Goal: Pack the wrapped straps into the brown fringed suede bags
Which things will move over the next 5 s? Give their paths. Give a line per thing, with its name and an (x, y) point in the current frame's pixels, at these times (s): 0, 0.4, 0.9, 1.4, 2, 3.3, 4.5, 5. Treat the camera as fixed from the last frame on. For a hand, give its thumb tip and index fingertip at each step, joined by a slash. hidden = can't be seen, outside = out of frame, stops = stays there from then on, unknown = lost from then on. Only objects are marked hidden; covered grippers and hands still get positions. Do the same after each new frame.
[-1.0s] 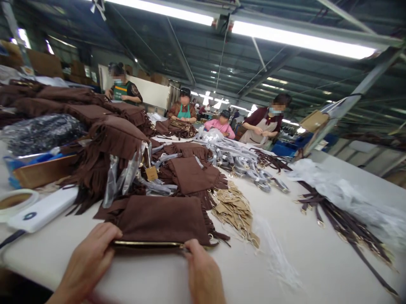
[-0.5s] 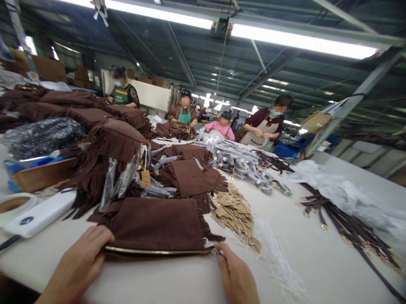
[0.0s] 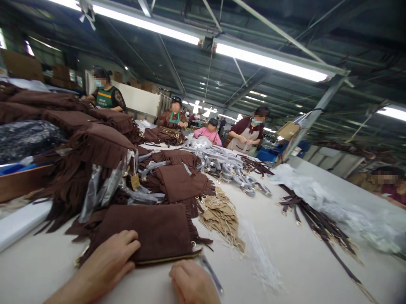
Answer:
brown fringed suede bag: (143, 234) (151, 232) (150, 236) (148, 235) (152, 235) (157, 233) (156, 229) (155, 228)
left hand: (130, 257)/(139, 254) (142, 218)/(139, 226) (144, 210)/(140, 218) unknown
right hand: (181, 274)/(173, 279) (166, 263)/(157, 256) (173, 240)/(166, 219) (174, 238)/(167, 227) (169, 244)/(167, 232) (251, 231)/(248, 234) (220, 207)/(216, 208) unknown

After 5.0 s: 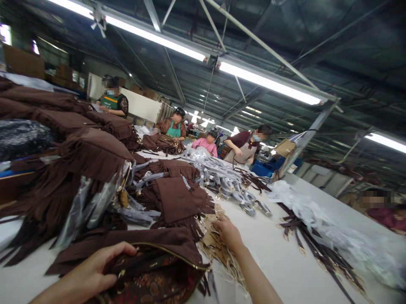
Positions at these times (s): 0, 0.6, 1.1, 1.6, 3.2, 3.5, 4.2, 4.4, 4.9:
brown fringed suede bag: (146, 264) (145, 270) (146, 275) (126, 283) hidden hidden (116, 267) stops
tan paper hang tag with string: hidden (219, 233) (223, 249) outside hidden hidden hidden hidden hidden
plastic-wrapped strap with gold clasps: hidden hidden hidden hidden (220, 188) (211, 185) (189, 212) (184, 239) (147, 265)
thin clear plastic tag fastener: hidden hidden hidden (184, 225) hidden hidden hidden (179, 205) (174, 229)
left hand: (113, 286)/(138, 260) (107, 289)/(135, 262) (107, 284)/(134, 264) (171, 278)/(171, 269) unknown

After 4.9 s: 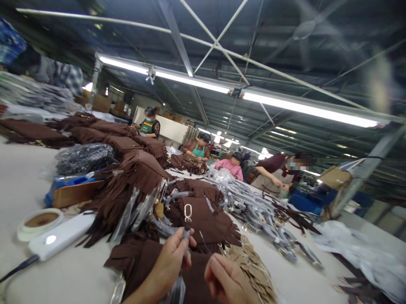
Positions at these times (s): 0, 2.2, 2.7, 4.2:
brown fringed suede bag: (155, 270) (181, 291) (187, 293) (183, 292)
plastic-wrapped strap with gold clasps: (181, 270) outside outside outside
left hand: (193, 236)/(192, 236) (146, 291)/(141, 302) (141, 282)/(150, 286) (147, 290)/(160, 284)
right hand: (209, 253)/(207, 280) outside outside (160, 293)/outside

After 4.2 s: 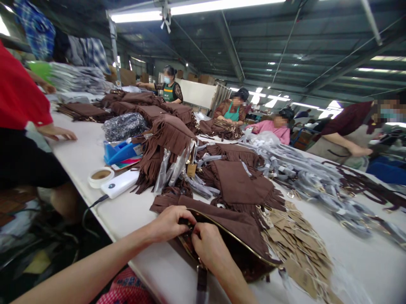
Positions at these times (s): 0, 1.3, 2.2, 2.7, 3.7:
plastic-wrapped strap with gold clasps: (202, 283) (206, 290) (195, 278) (189, 278) (187, 281)
left hand: (186, 230)/(196, 228) (208, 265)/(208, 263) (207, 246)/(200, 246) (200, 237)/(197, 228) (202, 237)/(196, 234)
right hand: (197, 234)/(190, 240) (215, 220)/(211, 228) (207, 229)/(205, 235) (202, 233)/(198, 235) (200, 234)/(198, 243)

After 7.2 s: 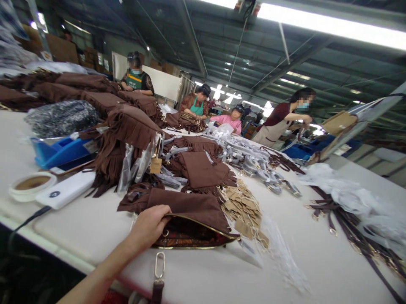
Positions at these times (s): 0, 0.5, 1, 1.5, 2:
brown fringed suede bag: (187, 219) (185, 217) (185, 223) (175, 214) (174, 214)
left hand: (166, 216)/(167, 222) (167, 216)/(168, 223) (175, 215)/(183, 217) (159, 244)/(173, 235) (179, 239)/(194, 236)

